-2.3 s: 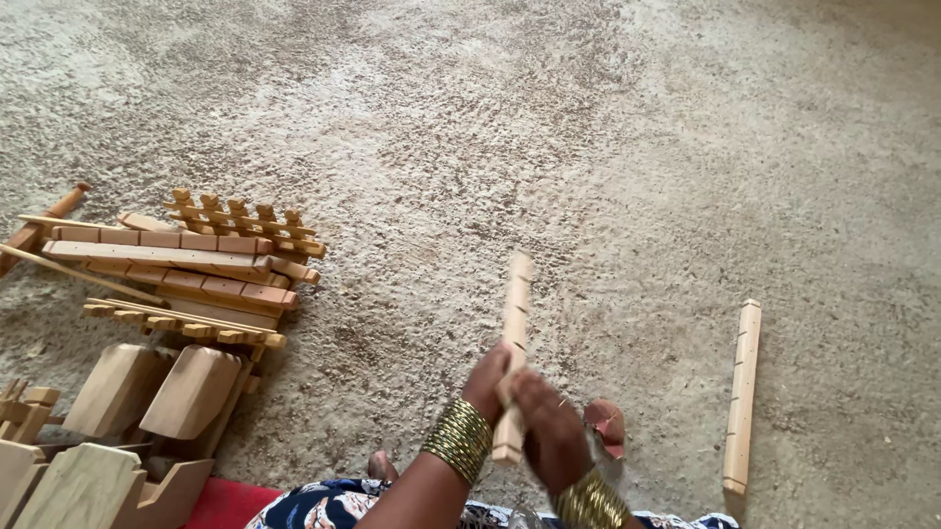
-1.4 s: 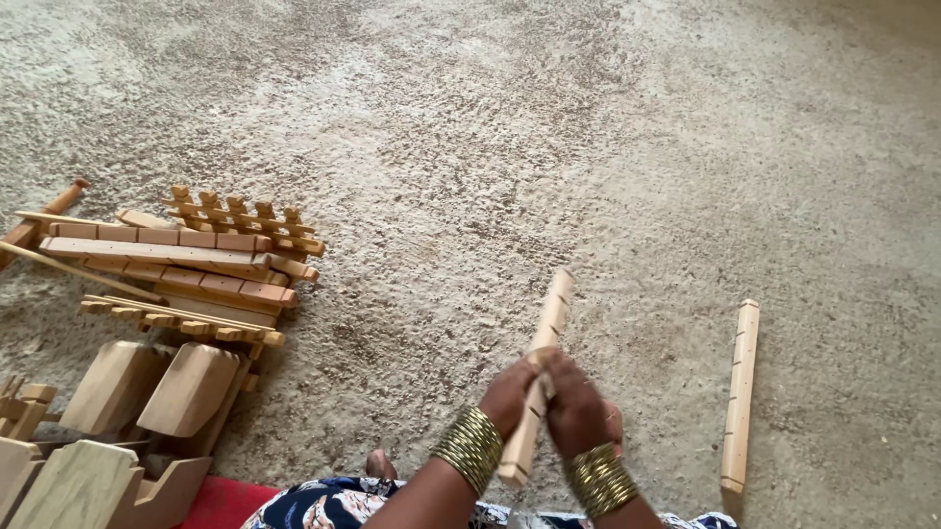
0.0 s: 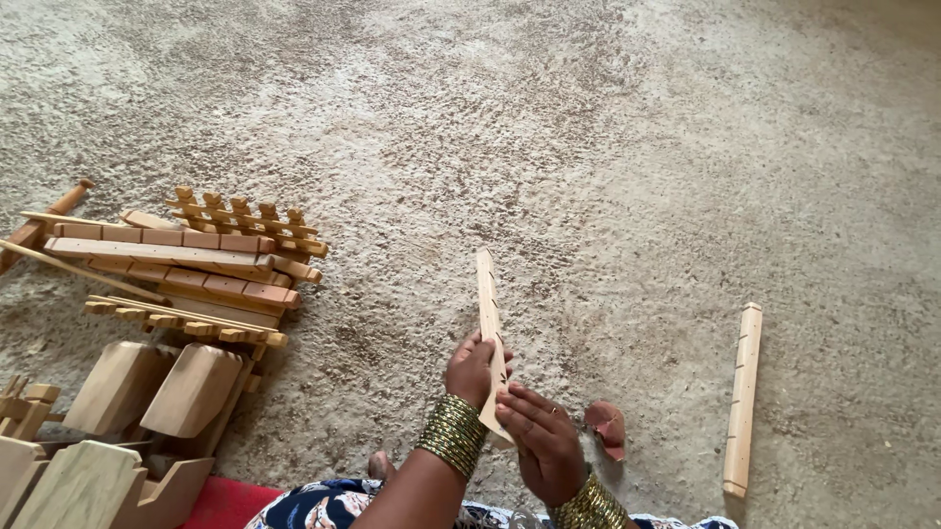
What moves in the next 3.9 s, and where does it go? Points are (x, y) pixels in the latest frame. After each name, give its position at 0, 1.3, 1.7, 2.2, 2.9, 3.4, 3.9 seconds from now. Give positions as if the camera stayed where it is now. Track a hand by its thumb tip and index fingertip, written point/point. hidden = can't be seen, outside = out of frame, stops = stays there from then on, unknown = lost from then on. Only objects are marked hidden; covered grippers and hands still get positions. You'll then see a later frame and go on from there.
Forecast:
notched wooden bar: (491, 341) (525, 362) (507, 354) (522, 366) (538, 379) (538, 379) (486, 345)
small sandpaper piece: (497, 404) (530, 384) (501, 404) (515, 379) (546, 369) (551, 372) (494, 422)
left hand: (490, 335)/(494, 323) (513, 355)/(538, 358) (494, 348)/(520, 357) (516, 357)/(533, 366) (527, 365)/(548, 382) (525, 366)/(544, 385) (475, 328)/(499, 336)
right hand: (514, 425)/(498, 410) (543, 391)/(531, 368) (519, 418)/(504, 405) (530, 397)/(515, 386) (555, 377)/(543, 363) (554, 372)/(545, 358) (505, 419)/(491, 403)

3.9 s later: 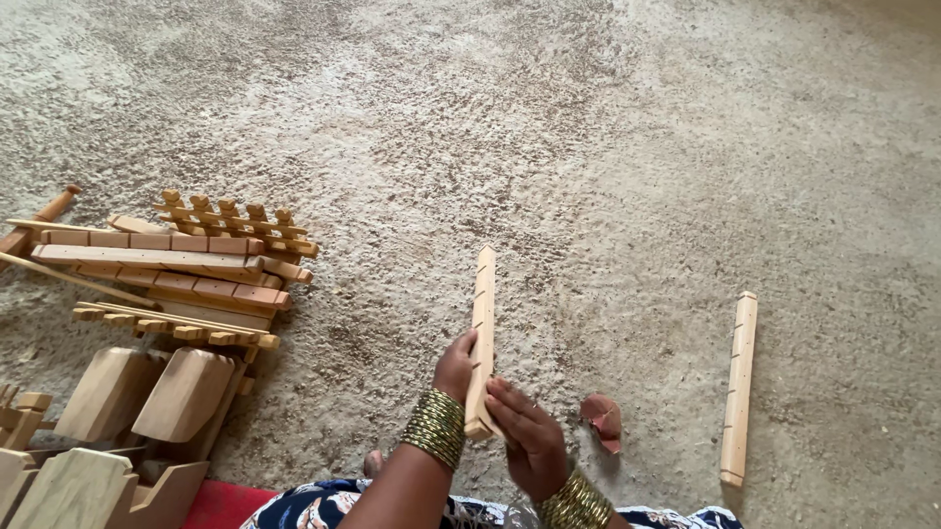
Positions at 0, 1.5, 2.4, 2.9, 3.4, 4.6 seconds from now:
notched wooden bar: (482, 341) (500, 342) (512, 351) (494, 342) (547, 378) (518, 350)
small sandpaper piece: (491, 417) (483, 414) (504, 377) (490, 399) (566, 351) (508, 379)
left hand: (470, 324)/(495, 332) (483, 339)/(510, 351) (497, 344)/(521, 358) (486, 342)/(500, 340) (538, 372)/(552, 373) (513, 356)/(529, 362)
right hand: (502, 415)/(487, 399) (495, 424)/(484, 410) (513, 396)/(503, 384) (502, 408)/(489, 394) (577, 354)/(564, 336) (509, 387)/(507, 376)

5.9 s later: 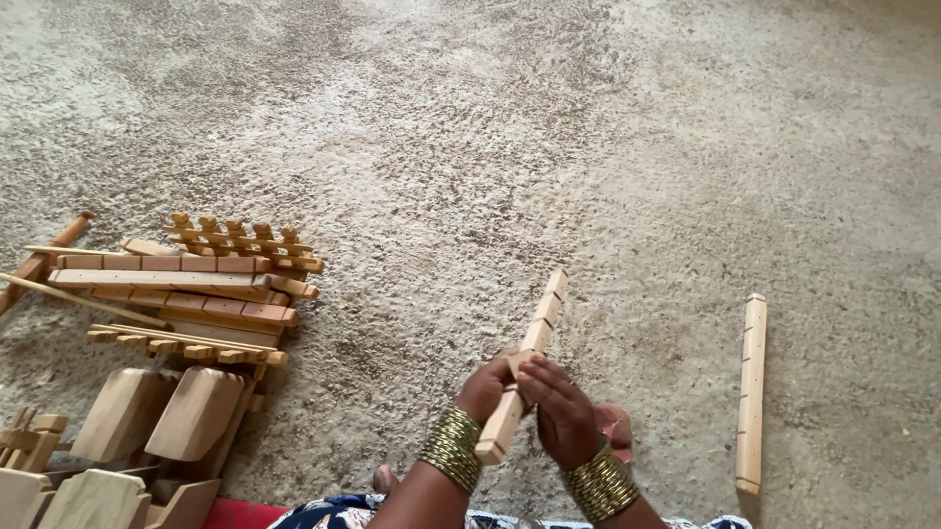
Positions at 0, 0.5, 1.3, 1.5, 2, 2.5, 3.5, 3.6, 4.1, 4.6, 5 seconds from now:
notched wooden bar: (526, 363) (532, 382) (530, 388) (544, 404) (527, 367) (533, 372) (521, 368) (523, 373) (510, 368) stops
small sandpaper piece: (520, 364) (531, 370) (536, 370) (576, 365) (588, 371) (546, 371) (570, 368) (569, 368) (563, 370) (557, 371) (584, 373)
left hand: (514, 361)/(534, 357) (539, 392)/(546, 375) (529, 391)/(534, 395) (556, 421)/(553, 419) (564, 375)/(570, 370) (525, 356)/(540, 352) (502, 355)/(523, 356) (507, 357)/(526, 356) (493, 357)/(509, 353) (489, 365)/(487, 352) (491, 343)/(506, 361)
right hand: (531, 392)/(520, 379) (545, 384)/(532, 371) (557, 377)/(537, 359) (585, 372)/(570, 347) (587, 366)/(584, 353) (544, 383)/(549, 351) (576, 370)/(561, 353) (555, 380)/(540, 357) (592, 374)/(577, 344) (567, 371)/(551, 351) (589, 372)/(576, 355)

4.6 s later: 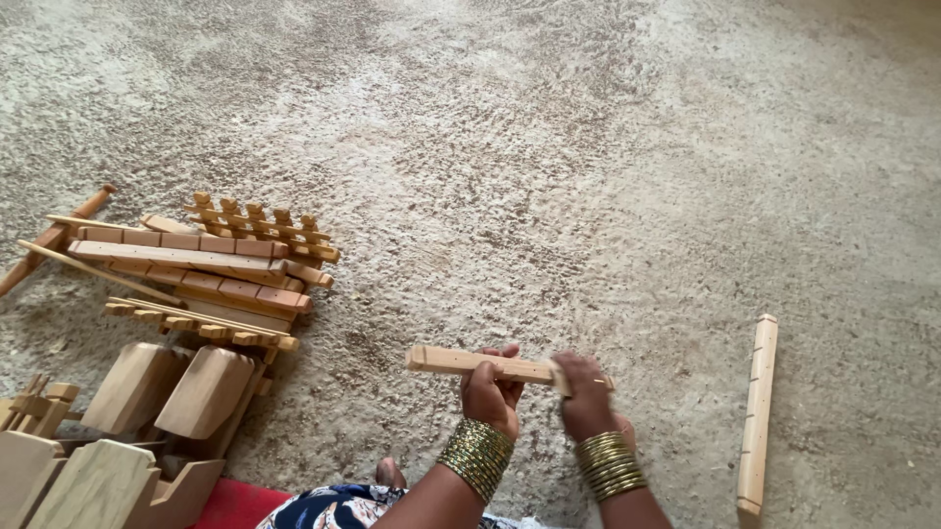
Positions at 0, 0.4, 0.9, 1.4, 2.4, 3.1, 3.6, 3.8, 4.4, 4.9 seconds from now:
notched wooden bar: (509, 369) (509, 369) (532, 373) (533, 386) (535, 374) (516, 389) (521, 392) (505, 389) (507, 382) (518, 378)
small sandpaper piece: (560, 378) (587, 382) (555, 366) (533, 392) (613, 377) (607, 377) (554, 390) (595, 379) (606, 370) (561, 374)
left hand: (493, 367)/(493, 353) (497, 344)/(510, 364) (517, 354)/(531, 360) (526, 377)/(521, 363) (506, 367)/(510, 357) (489, 378)/(506, 372) (489, 375)/(498, 374) (480, 373)/(494, 369) (479, 369)/(492, 361) (500, 367)/(514, 364)
right hand: (571, 379)/(556, 357) (592, 381)/(580, 363) (575, 372)/(555, 350) (537, 396)/(534, 373) (615, 393)/(620, 357) (622, 390)/(611, 357) (580, 401)/(560, 376) (613, 387)/(601, 359) (623, 375)/(606, 354) (582, 385)/(562, 365)

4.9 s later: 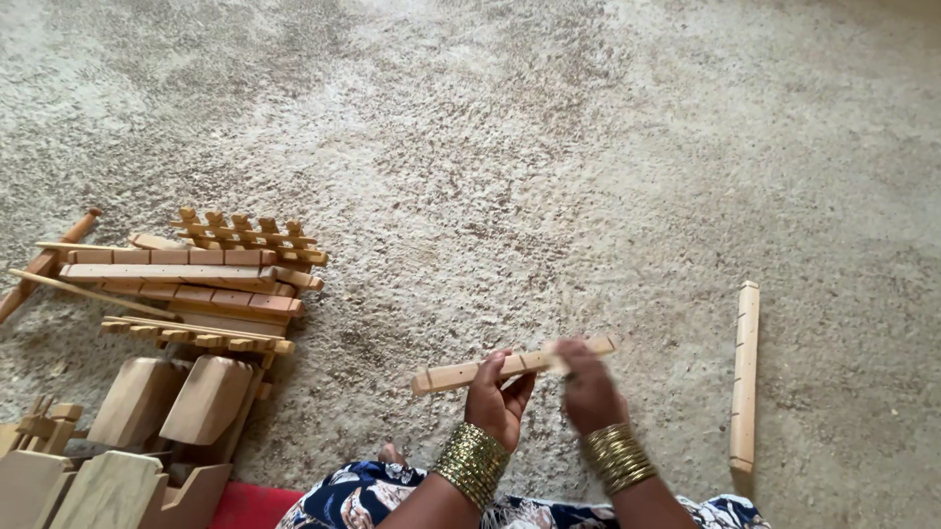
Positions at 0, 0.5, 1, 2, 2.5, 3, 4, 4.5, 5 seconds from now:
small sandpaper piece: (556, 357) (611, 337) (571, 349) (580, 351) (584, 351) (590, 349) (508, 371) (578, 352) hidden
left hand: (495, 355)/(510, 351) (511, 366)/(514, 347) (494, 359)/(509, 351) (491, 358)/(497, 341) (503, 357)/(505, 342) (482, 344)/(489, 344) (464, 344)/(484, 344) (442, 337)/(466, 342) (441, 338)/(466, 341)
right hand: (577, 366)/(557, 348) (619, 343)/(606, 324) (588, 352)/(568, 335) (518, 370)/(505, 350) (596, 352)/(576, 341) (606, 361)/(589, 336) (527, 370)/(515, 353) (589, 349)/(573, 340) (549, 360)/(551, 347)

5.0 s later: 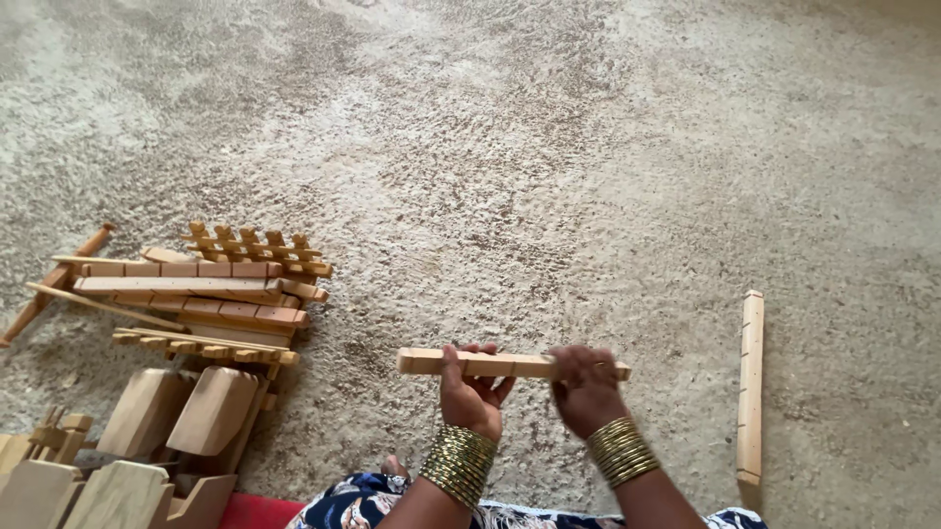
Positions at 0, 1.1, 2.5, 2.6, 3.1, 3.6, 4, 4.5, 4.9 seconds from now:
notched wooden bar: (515, 366) (436, 334) (543, 394) (535, 389) (516, 382) (487, 360) (531, 381) (486, 353) (511, 374)
small sandpaper piece: hidden (507, 395) (555, 356) (549, 360) (519, 386) (479, 419) (523, 367) (493, 440) (503, 391)
left hand: (445, 349)/(469, 352) (449, 338)/(463, 337) (533, 368)/(558, 390) (519, 368)/(545, 389) (511, 365)/(533, 374) (464, 340)/(495, 357) (526, 363)/(546, 364) (474, 333)/(492, 349) (496, 350)/(520, 363)
right hand: (553, 371)/(555, 357) (524, 387)/(503, 380) (561, 362)/(548, 350) (551, 369)/(537, 361) (531, 395)/(507, 389) (514, 447)/(485, 428) (541, 385)/(519, 372) (531, 450)/(495, 437) (531, 411)/(507, 394)

